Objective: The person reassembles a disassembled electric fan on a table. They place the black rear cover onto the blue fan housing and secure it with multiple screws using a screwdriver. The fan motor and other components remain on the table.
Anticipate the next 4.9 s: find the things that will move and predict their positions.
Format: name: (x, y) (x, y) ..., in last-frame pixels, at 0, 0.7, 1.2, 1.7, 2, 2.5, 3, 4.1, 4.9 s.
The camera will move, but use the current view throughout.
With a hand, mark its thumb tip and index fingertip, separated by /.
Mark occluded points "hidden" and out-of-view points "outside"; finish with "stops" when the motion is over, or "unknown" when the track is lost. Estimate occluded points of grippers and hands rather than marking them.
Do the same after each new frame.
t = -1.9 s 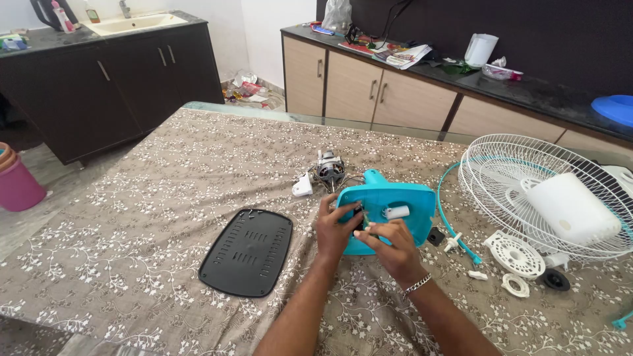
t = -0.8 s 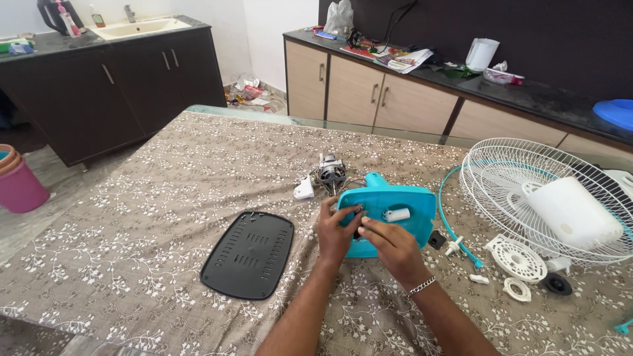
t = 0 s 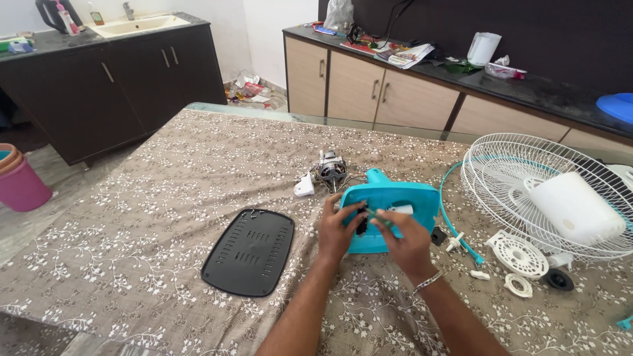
blue fan base housing: (390, 215) (389, 216) (389, 212) (391, 213) (391, 213) (393, 204) (392, 199) stops
green-handled screwdriver: (377, 218) (412, 215) (408, 250) (406, 257) (401, 256) (390, 224) (389, 225) stops
left hand: (364, 216)/(361, 202) (366, 235)/(345, 201) (365, 227)/(348, 200) (365, 227)/(350, 203) (365, 227)/(348, 205) (367, 220)/(354, 203) stops
right hand: (375, 223)/(382, 211) (403, 218)/(404, 218) (408, 268)/(409, 261) (404, 273)/(406, 269) (396, 269)/(401, 263) (377, 227)/(376, 224) (377, 227)/(371, 226) (373, 227)/(377, 228) (374, 226)/(379, 228)

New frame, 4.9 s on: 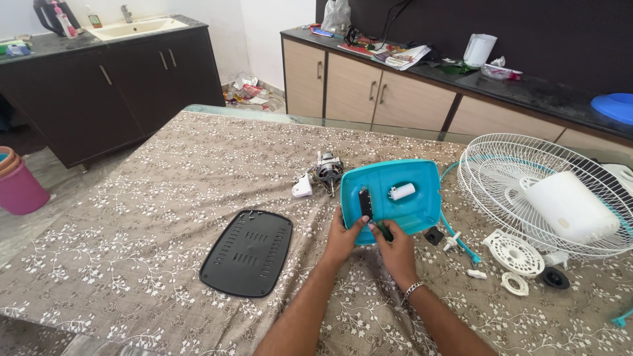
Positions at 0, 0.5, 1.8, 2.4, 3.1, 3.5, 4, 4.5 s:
right hand: (371, 227)/(376, 229) (371, 228)/(376, 230) (374, 228)/(375, 227) (380, 237)/(378, 222) (376, 235)/(375, 225) (372, 236)/(378, 227) (372, 237)/(383, 228) (377, 245)/(379, 229)

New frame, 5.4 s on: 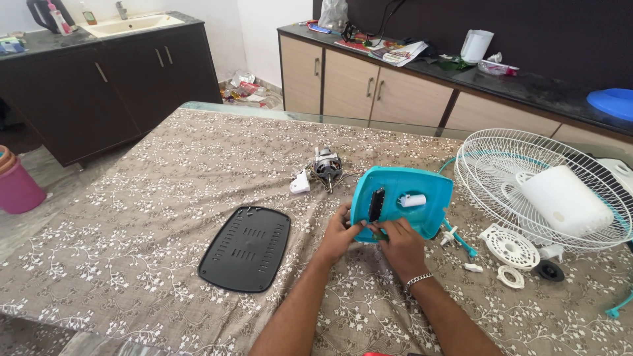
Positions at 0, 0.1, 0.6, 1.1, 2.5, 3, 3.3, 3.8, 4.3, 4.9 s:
green-handled screwdriver: (379, 233) (379, 234) (379, 236) (378, 235) (377, 237) (376, 235) (378, 239) (379, 237) (378, 236) (407, 229)
right hand: (372, 231)/(379, 227) (373, 231)/(379, 227) (373, 234)/(376, 224) (369, 231)/(379, 229) (373, 237)/(378, 228) (371, 238)/(378, 225) (371, 235)/(379, 226) (373, 240)/(377, 227) (371, 240)/(379, 231) (398, 220)/(397, 221)

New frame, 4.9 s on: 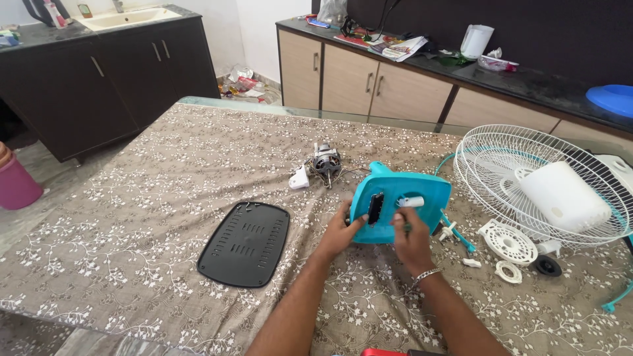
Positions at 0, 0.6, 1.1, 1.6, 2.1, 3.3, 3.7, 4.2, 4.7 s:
blue fan base housing: (399, 206) (384, 193) (382, 189) (382, 188) (381, 187) (380, 187) (380, 186) (381, 188) (384, 189)
green-handled screwdriver: (405, 223) (401, 218) (395, 223) (390, 224) (383, 228) (375, 221) (376, 224) (380, 228) (375, 221)
left hand: (366, 217)/(359, 202) (356, 204)/(347, 194) (361, 210)/(347, 193) stops
right hand: (396, 215)/(395, 216) (392, 220)/(393, 212) (383, 225)/(391, 218) (379, 226)/(387, 218) (372, 230)/(381, 221) (369, 225)/(372, 215) stops

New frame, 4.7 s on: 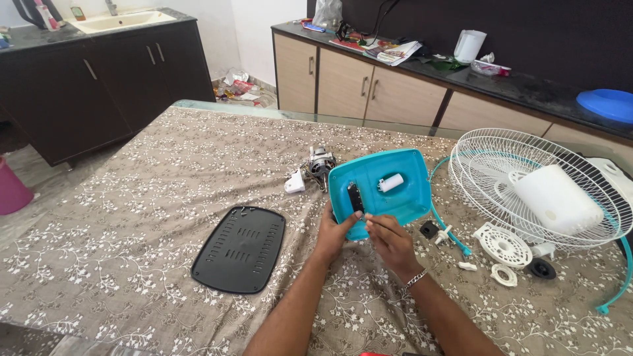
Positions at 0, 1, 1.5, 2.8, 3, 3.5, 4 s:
right hand: (368, 232)/(367, 222) (368, 233)/(371, 222) (373, 235)/(374, 220) (376, 233)/(378, 222) (373, 233)/(375, 224) (375, 238)/(377, 231) (373, 238)/(379, 229)

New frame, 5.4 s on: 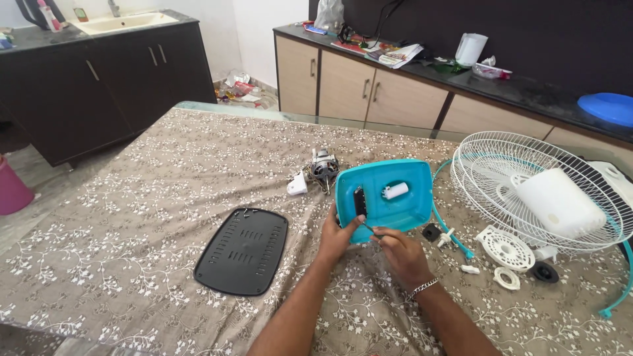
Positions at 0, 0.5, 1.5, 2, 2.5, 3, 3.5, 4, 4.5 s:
blue fan base housing: (384, 199) (385, 204) (377, 210) stops
green-handled screwdriver: (374, 232) (379, 234) (434, 263) (414, 262) (433, 272) (433, 272) (433, 272) (433, 272) hidden
black vented cover plate: (241, 251) (241, 251) (241, 251) (244, 251) (244, 253) (272, 282) (321, 302) (342, 303) (350, 300)
left hand: (363, 217)/(346, 201) (362, 222)/(341, 201) (320, 221)/(311, 206) (227, 227)/(213, 218) (217, 228)/(218, 227) (255, 244)/(258, 239) (305, 256)/(311, 249) (344, 254)/(352, 252) (375, 280)/(366, 257)
right hand: (381, 242)/(381, 238) (375, 239)/(383, 235) (427, 269)/(427, 246) (398, 261)/(402, 254) (381, 271)/(384, 265) (363, 290)/(362, 280) (363, 321)/(356, 300) (385, 331)/(377, 311) (391, 278)/(386, 275)

